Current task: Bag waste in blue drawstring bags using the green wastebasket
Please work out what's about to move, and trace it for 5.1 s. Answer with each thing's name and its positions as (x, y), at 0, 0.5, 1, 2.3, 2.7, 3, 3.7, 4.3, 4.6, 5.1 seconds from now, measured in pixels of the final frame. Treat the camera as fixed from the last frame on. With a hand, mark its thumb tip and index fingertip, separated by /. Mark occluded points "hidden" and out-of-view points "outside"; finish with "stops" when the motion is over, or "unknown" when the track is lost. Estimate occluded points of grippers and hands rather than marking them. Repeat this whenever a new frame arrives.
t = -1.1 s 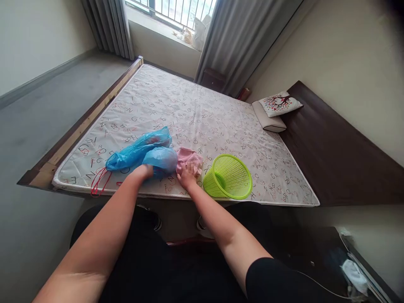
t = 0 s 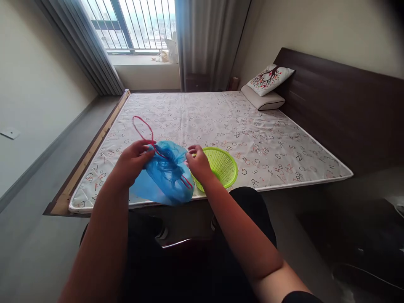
blue drawstring bag: (166, 174) (163, 153) (162, 160) (162, 150) (167, 153) (164, 158) stops
left hand: (157, 151)/(155, 144) (163, 141)/(163, 136) (159, 148)/(156, 149) (168, 146)/(168, 151) (168, 149)/(169, 148) (161, 152)/(162, 150) unknown
right hand: (185, 153)/(187, 153) (169, 160)/(172, 160) (174, 151)/(178, 152) (167, 150)/(171, 148) (175, 141)/(178, 149) (175, 143)/(176, 149) (175, 139)/(182, 143) (170, 149)/(176, 150) (182, 149)/(185, 151) (170, 154)/(174, 154)

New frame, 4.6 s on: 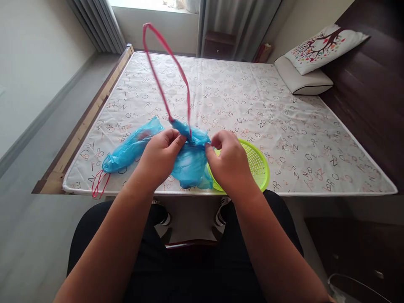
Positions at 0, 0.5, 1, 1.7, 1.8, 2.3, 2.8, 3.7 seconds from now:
blue drawstring bag: (191, 162) (191, 164) (195, 166) (198, 169) (196, 167) (190, 165) (188, 154) (162, 171)
left hand: (193, 135)/(183, 147) (194, 133)/(187, 142) (197, 144)/(192, 142) (193, 149)/(192, 149) (187, 145)/(184, 143) (183, 135)/(181, 141) (134, 126)/(127, 115) unknown
right hand: (210, 142)/(213, 146) (192, 151)/(197, 150) (200, 143)/(204, 146) (215, 139)/(211, 137) (223, 136)/(217, 133) (198, 148)/(198, 140) (232, 122)/(231, 128) (209, 164)/(192, 157)

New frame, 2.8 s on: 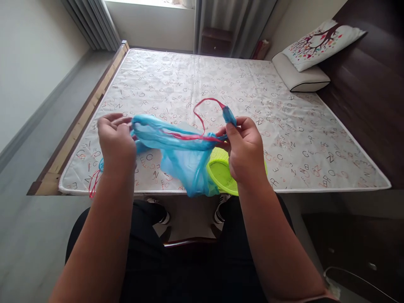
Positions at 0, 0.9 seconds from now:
blue drawstring bag: (184, 153) (155, 170)
right hand: (228, 119)/(227, 126) (204, 163)/(186, 155)

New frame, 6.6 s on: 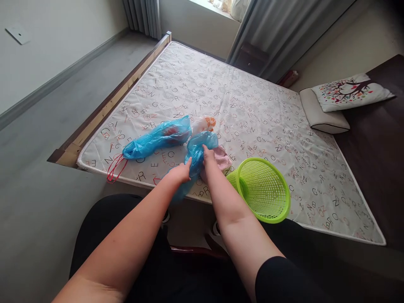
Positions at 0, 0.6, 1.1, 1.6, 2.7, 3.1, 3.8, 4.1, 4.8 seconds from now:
blue drawstring bag: (194, 159) (197, 173) stops
blue drawstring bag: (159, 137) (173, 142) (199, 150) (256, 194) (275, 190) (287, 198) (284, 194) (283, 192) (280, 193)

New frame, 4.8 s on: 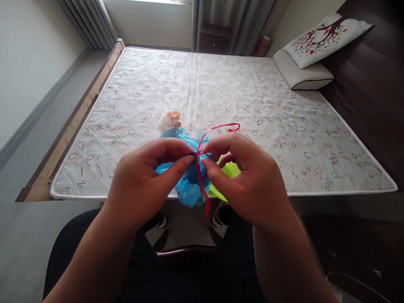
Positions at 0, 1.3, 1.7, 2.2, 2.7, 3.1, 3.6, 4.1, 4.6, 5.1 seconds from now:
left hand: (194, 158)/(192, 154) (203, 172)/(196, 164) (200, 163)/(193, 157) (193, 160)/(195, 160) (183, 154)/(189, 156) (190, 156)/(193, 156) (183, 157)/(192, 157) (183, 158)/(191, 158) (187, 161)/(193, 160) (186, 163)/(190, 158)
right hand: (208, 160)/(201, 153) (214, 172)/(208, 176) (211, 163)/(209, 167) (206, 159)/(205, 162) (216, 149)/(215, 152) (205, 155)/(200, 157) (205, 155)/(198, 158) (204, 157)/(201, 159) (202, 157)/(197, 158) (201, 159)/(197, 161)

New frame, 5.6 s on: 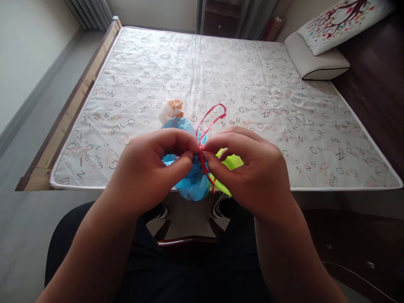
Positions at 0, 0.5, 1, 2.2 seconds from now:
left hand: (189, 155)/(197, 151) (192, 151)/(202, 147) (195, 156)/(206, 157) (192, 154)/(200, 155)

